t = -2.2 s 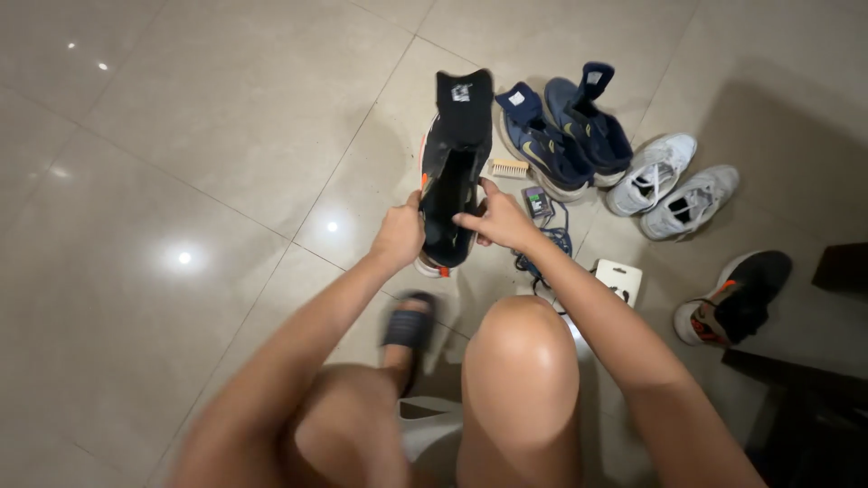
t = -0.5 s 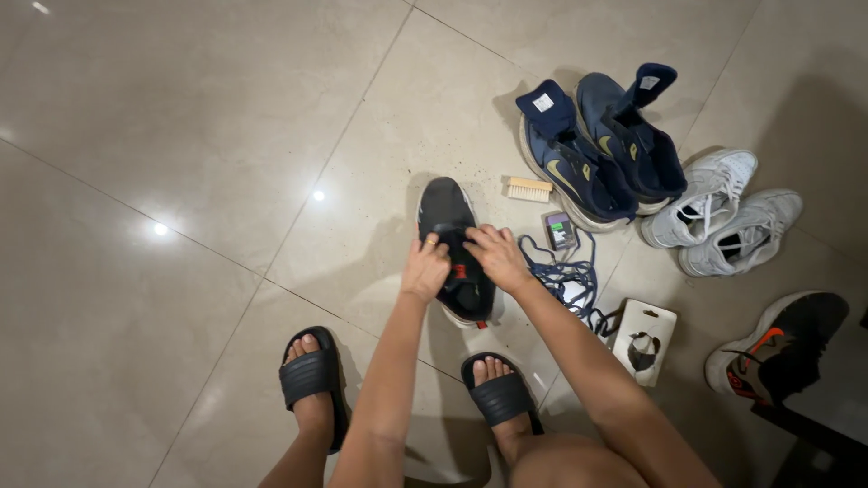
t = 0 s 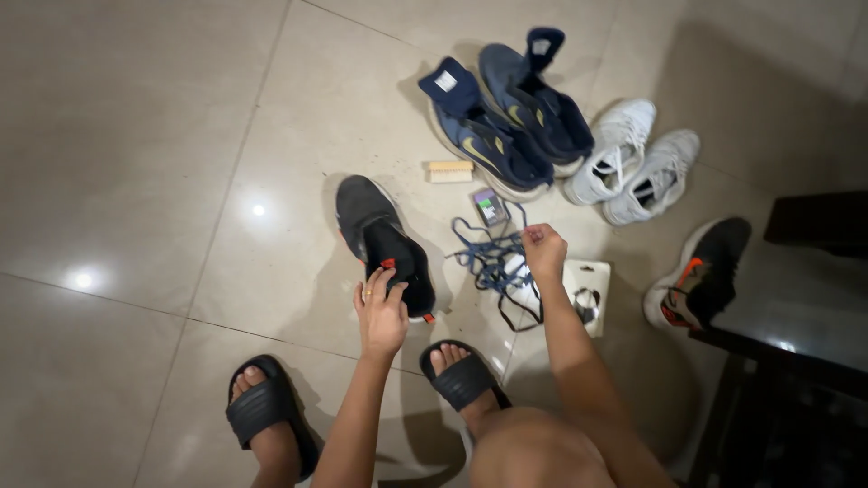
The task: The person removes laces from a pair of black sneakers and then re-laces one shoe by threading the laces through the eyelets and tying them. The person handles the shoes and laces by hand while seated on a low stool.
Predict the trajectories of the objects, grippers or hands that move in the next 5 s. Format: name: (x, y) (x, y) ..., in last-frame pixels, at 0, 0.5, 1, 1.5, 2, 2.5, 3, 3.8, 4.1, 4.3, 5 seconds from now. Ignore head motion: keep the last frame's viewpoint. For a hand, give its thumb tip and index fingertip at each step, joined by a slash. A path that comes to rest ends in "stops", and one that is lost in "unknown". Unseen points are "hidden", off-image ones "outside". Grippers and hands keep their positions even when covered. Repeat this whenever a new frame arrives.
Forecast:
black sneaker with orange accents: (385, 248) (388, 250) (391, 271) (391, 271) (391, 271) (391, 271) (391, 271) (400, 245) (390, 253) stops
black shoelace: (517, 305) (517, 305) (517, 278) (506, 279) (469, 175) (340, 252) (322, 246) (524, 248) stops
tangled blue shoelaces: (494, 256) (514, 255) (509, 249) (514, 255) (524, 259) stops
left hand: (397, 304)/(403, 287) (406, 316)/(414, 302) (528, 273)/(522, 247) (596, 218)/(594, 206) (296, 168)/(298, 147) outside (269, 273)/(268, 269) (402, 279)/(405, 275) (406, 288)/(381, 286) (403, 290)/(391, 283) (396, 287)/(395, 279)
right hand: (523, 231)/(527, 229) (464, 261)/(465, 252) (540, 261)/(537, 254) (647, 284)/(655, 261) (627, 230)/(614, 240) (689, 251)/(680, 257) (619, 231)/(634, 203) (426, 269)/(427, 267) (413, 274)/(413, 277) (414, 281)/(413, 281) (401, 280)/(405, 279)

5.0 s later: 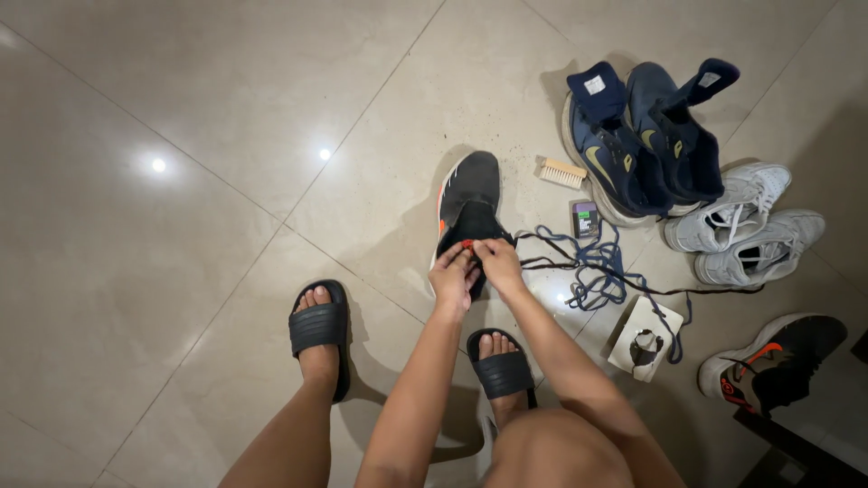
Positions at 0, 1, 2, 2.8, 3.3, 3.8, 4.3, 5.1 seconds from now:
black sneaker with orange accents: (468, 218) (467, 225) (456, 219) (484, 234) stops
black shoelace: (590, 266) (581, 266) (409, 195) (411, 165) (523, 222) (674, 363) (624, 333) (674, 387)
left hand: (465, 251)/(464, 244) (437, 227)/(440, 228) (194, 168)/(195, 169) (2, 60)/(18, 58) outside unknown
right hand: (473, 246)/(474, 247) (473, 246)/(474, 247) (495, 219)/(481, 196) (588, 259)/(589, 255) (796, 350)/(784, 351) outside outside unknown

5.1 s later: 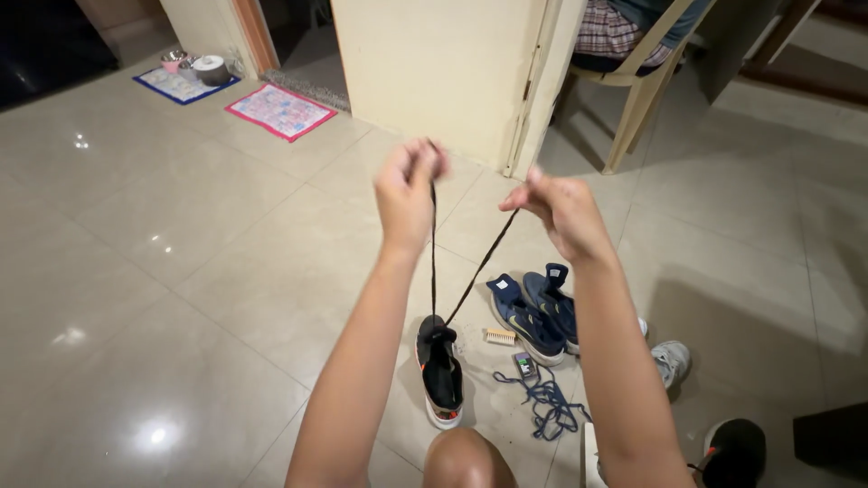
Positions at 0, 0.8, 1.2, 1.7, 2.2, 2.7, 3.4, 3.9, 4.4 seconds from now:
black shoelace: (438, 314) (432, 320) (442, 279) (375, 311) (382, 307) (413, 316) (449, 300) (444, 294) (450, 300)
left hand: (436, 154)/(444, 152) (440, 124)/(446, 121) (446, 132)/(452, 130) (338, 226)/(343, 221) (360, 321)/(363, 318) (384, 258)/(389, 255) (452, 141)/(452, 127) (450, 132)/(446, 120) (449, 128)/(442, 114)
right hand: (540, 173)/(517, 195) (501, 172)/(496, 158) (504, 154)/(485, 157) (477, 315)/(477, 313) (422, 359)/(422, 359) (443, 262)/(439, 258) (473, 155)/(468, 150) (484, 137)/(480, 132) (467, 145)/(463, 142)

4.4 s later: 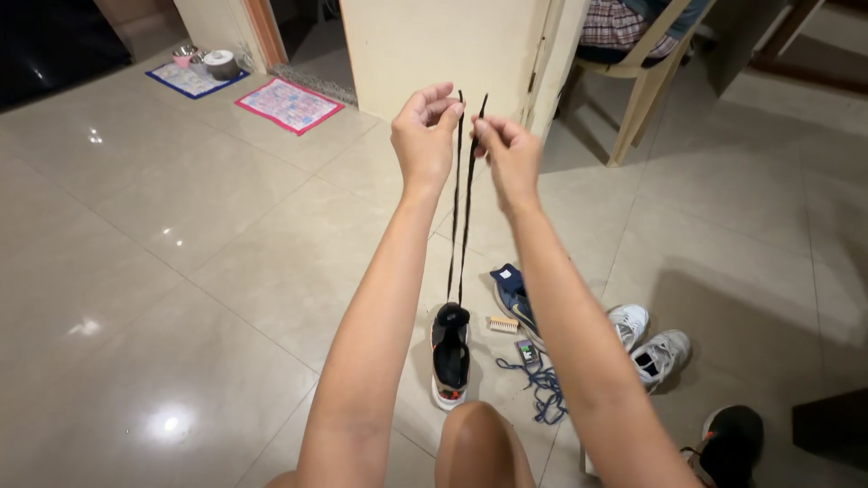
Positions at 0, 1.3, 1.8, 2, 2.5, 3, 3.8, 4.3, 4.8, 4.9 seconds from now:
black sneaker with orange accents: (450, 355) (450, 355) (450, 355) (440, 354) (440, 345) (440, 348) (439, 362) (436, 356) (437, 370) (437, 367)
black shoelace: (456, 291) hidden hidden hidden (469, 359) (406, 337) (471, 323) (458, 340) (472, 352) (472, 352)
left hand: (456, 106)/(449, 90) (381, 312)/(363, 285) (438, 317)/(402, 290) (439, 318)/(426, 304) (436, 377)/(437, 367) (437, 365)/(443, 354) (443, 375)/(436, 348) (433, 349)/(433, 341) (428, 373)/(415, 358) (429, 373)/(418, 358)

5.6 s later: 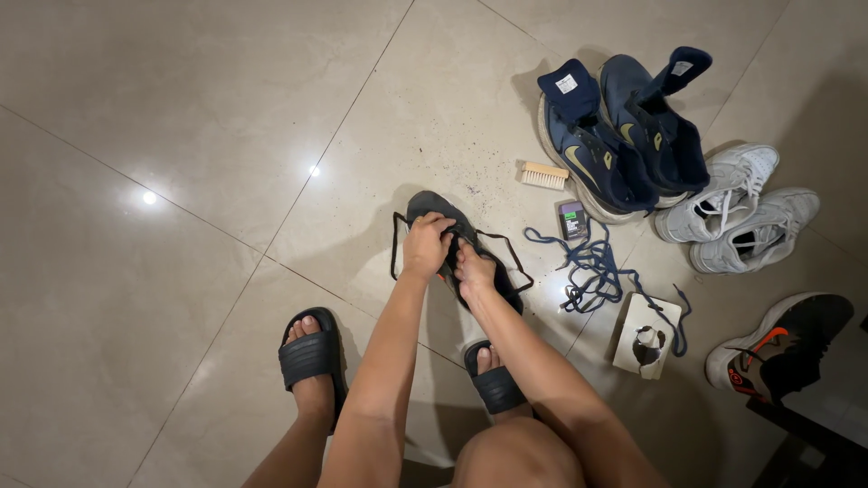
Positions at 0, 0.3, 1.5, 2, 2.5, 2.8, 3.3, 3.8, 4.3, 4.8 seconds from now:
black sneaker with orange accents: (462, 253) (462, 255) (459, 262) (458, 270) (454, 282) (456, 285) (464, 284) (473, 286) stops
black shoelace: (499, 237) (500, 237) (400, 208) (337, 200) (324, 212) (338, 218) (341, 213) (347, 217) (353, 223) (352, 224)
left hand: (448, 237)/(453, 224) (445, 238)/(450, 225) (325, 171)/(326, 165) (51, 123)/(59, 123) (393, 236)/(403, 215) (424, 247)/(432, 246) (406, 246)/(413, 243) (404, 266)/(403, 256) (428, 273)/(439, 265) (430, 271)/(432, 267)
right hand: (460, 240)/(460, 250) (458, 239)/(458, 250) (517, 299)/(536, 258) (518, 306)/(533, 269) (514, 283)/(520, 286) (484, 294)/(492, 309) (479, 288)/(484, 283) stops

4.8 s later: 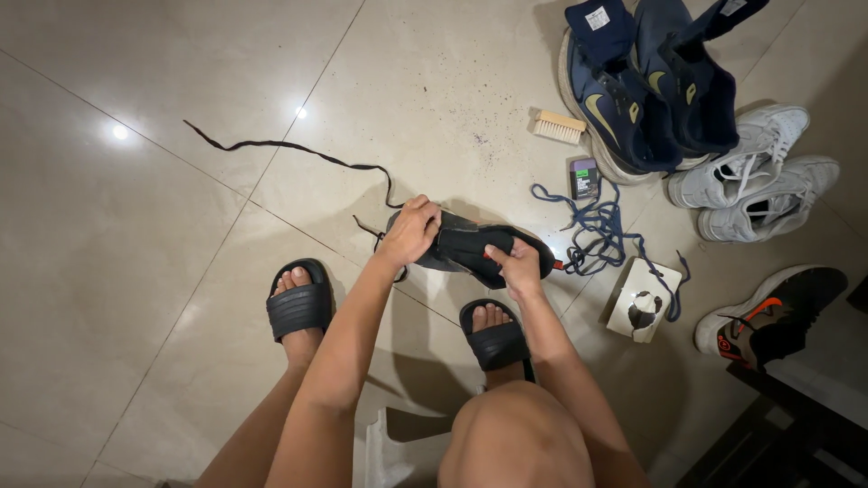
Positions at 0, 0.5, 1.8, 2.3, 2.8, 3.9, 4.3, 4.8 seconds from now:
black sneaker with orange accents: (472, 247) (472, 247) (476, 249) (474, 243) (497, 229) (541, 410) (541, 410) (485, 239)
black shoelace: (353, 167) (351, 167) (355, 165) (353, 168) (366, 210) (346, 226) (433, 187) (401, 163)
left hand: (434, 224)/(437, 220) (440, 216)/(435, 213) (425, 233)/(419, 224) (422, 246)/(427, 235) (241, 190)/(252, 187) (545, 269)/(555, 229) (475, 210)/(476, 208) (485, 234)/(468, 229)
right hand: (488, 249)/(491, 242) (488, 247)/(490, 242) (490, 250)/(492, 242) (489, 247)/(494, 239) (510, 232)/(517, 223) (527, 253)/(519, 222) (759, 263)/(753, 250) (485, 217)/(481, 218)

